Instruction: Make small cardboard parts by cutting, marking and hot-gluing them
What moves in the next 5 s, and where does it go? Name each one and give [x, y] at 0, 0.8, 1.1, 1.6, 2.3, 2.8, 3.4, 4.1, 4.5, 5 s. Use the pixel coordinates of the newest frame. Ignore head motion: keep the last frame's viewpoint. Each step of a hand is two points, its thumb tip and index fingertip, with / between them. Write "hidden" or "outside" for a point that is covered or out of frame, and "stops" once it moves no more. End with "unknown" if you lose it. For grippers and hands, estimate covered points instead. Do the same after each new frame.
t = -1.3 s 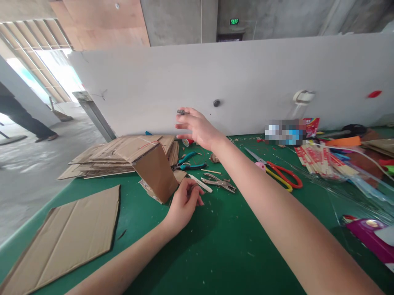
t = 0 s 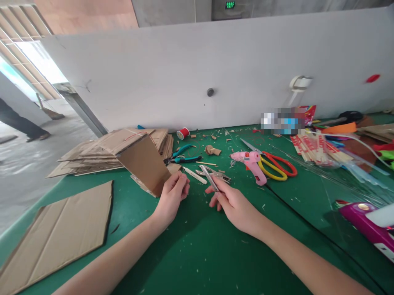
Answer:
silver utility knife: [209, 179] [205, 180] [207, 180] [217, 172] [211, 180] [207, 186] [208, 187] [208, 186] [208, 187] [205, 184]
small cardboard piece: hidden [185, 176] [187, 175] [194, 181] [193, 173] [192, 173] [192, 177] [193, 180] stops
left hand: [186, 173]/[187, 184] [186, 178]/[188, 175] [190, 180]/[191, 174] [199, 187]/[194, 181] [192, 174]/[191, 175] [195, 177]/[195, 177] [194, 181]/[195, 181] [196, 184]/[197, 174] stops
right hand: [216, 192]/[205, 178] [215, 189]/[211, 196] [216, 190]/[212, 196] [221, 181]/[216, 176] [219, 191]/[211, 179] [217, 199]/[205, 184] [217, 193]/[204, 184] [217, 196]/[204, 183] [218, 192]/[205, 185] [220, 201]/[204, 184]

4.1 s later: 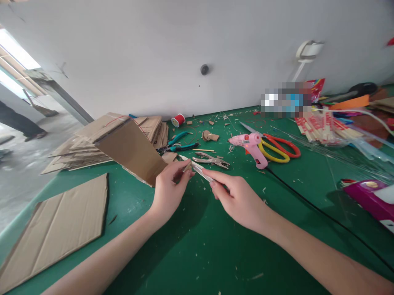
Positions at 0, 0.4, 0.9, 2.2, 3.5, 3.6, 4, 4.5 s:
left hand: [191, 171]/[191, 161] [190, 173]/[192, 162] [190, 174]/[193, 162] [191, 171]/[194, 166] [191, 167]/[189, 166] [191, 167]/[188, 167] [188, 162]/[186, 164] [191, 165]/[188, 164]
right hand: [213, 183]/[199, 170] [215, 178]/[201, 172] [217, 187]/[200, 171] [229, 190]/[209, 174] [217, 179]/[206, 173] [215, 179]/[205, 173] [215, 176]/[205, 176] [214, 178]/[206, 178]

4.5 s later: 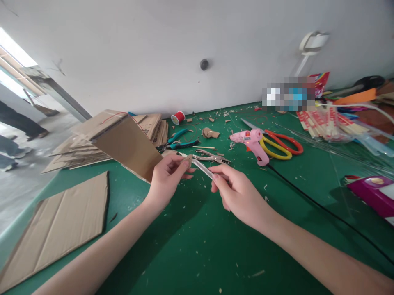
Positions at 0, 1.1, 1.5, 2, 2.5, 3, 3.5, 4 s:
silver utility knife: [204, 170] [203, 168] [203, 169] [204, 170] [209, 165] [220, 155] hidden hidden
small cardboard piece: [188, 159] [189, 162] [190, 163] [190, 164] [180, 159] [183, 161] [182, 160] [181, 164]
left hand: [190, 162]/[187, 162] [192, 166]/[193, 163] [193, 167]/[193, 165] [193, 168]/[192, 169] [183, 162]/[179, 162] [190, 167]/[178, 168] [189, 163]/[186, 158] [185, 160]/[186, 166]
right hand: [214, 175]/[206, 176] [221, 183]/[206, 171] [227, 180]/[209, 173] [219, 179]/[212, 180] [223, 175]/[216, 170] [231, 161]/[225, 160] [198, 146]/[199, 148] [203, 145]/[199, 144]

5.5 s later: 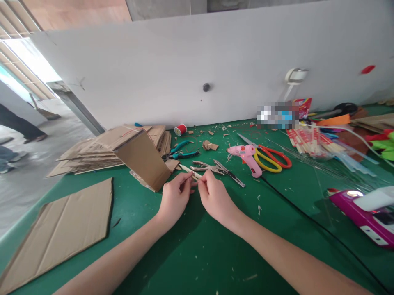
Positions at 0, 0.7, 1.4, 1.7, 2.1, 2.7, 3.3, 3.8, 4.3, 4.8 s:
small cardboard piece: [191, 180] [192, 181] [193, 179] [192, 175] [192, 182] [193, 187] [194, 186] [194, 187] [196, 188] [196, 183]
left hand: [192, 179]/[196, 175] [192, 181]/[196, 177] [191, 180]/[195, 174] [189, 178]/[193, 169] [191, 176]/[192, 178] [194, 181]/[196, 183] [193, 180]/[196, 182] [195, 179]/[199, 181] [196, 182]/[200, 184] [194, 178]/[197, 179]
right hand: [200, 182]/[201, 185] [205, 187]/[198, 187] [199, 179]/[202, 184] [202, 178]/[200, 179] [204, 180]/[199, 184] [199, 184]/[203, 192] [203, 187]/[200, 190] [209, 186]/[202, 182] [202, 186]/[200, 193] [202, 179]/[201, 189]

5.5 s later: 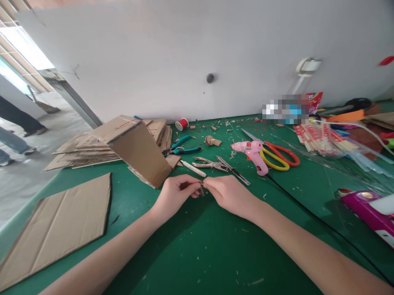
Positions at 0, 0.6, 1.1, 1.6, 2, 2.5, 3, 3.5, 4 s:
thin wooden stick: [203, 183] [206, 178] [200, 182] [194, 182] [196, 184] [193, 181] [197, 183] [193, 179] [198, 183]
left hand: [200, 184]/[202, 188] [198, 179]/[198, 182] [202, 183]/[202, 187] [205, 187]/[207, 181] [205, 189]/[206, 186] [201, 181]/[203, 180] [202, 188]/[204, 181] [200, 186]/[198, 178] [203, 188]/[201, 182]
right hand: [208, 185]/[208, 195] [210, 180]/[205, 180] [209, 185]/[207, 193] [207, 183]/[204, 188] [206, 183]/[209, 197] [208, 182]/[208, 191] [204, 183]/[208, 195] [209, 181]/[205, 186] [205, 181]/[212, 192]

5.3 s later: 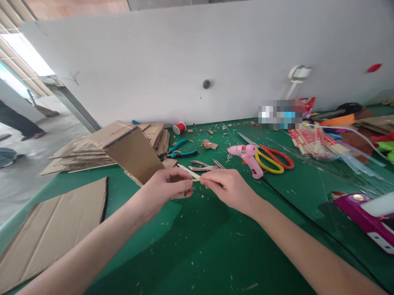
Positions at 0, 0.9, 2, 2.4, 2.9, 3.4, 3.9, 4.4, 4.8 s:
small cardboard piece: [187, 187] [183, 174] [185, 175] [186, 177] [188, 180] [194, 185] [186, 172] [191, 179] [187, 177]
thin wooden stick: [196, 180] [207, 162] [192, 178] [192, 181] [193, 183] [196, 183] [192, 176] [193, 171] [192, 178]
left hand: [195, 182]/[194, 183] [185, 169]/[188, 170] [188, 174]/[191, 172] [186, 180]/[189, 176] [187, 184]/[191, 177] [193, 189]/[200, 182] [186, 178]/[187, 170] [186, 178]/[196, 168] [186, 179]/[190, 173]
right hand: [202, 181]/[199, 188] [208, 169]/[205, 170] [199, 186]/[194, 191] [197, 185]/[193, 196] [198, 187]/[196, 197] [198, 185]/[195, 194] [200, 184]/[201, 189] [192, 187]/[194, 200] [199, 183]/[199, 196]

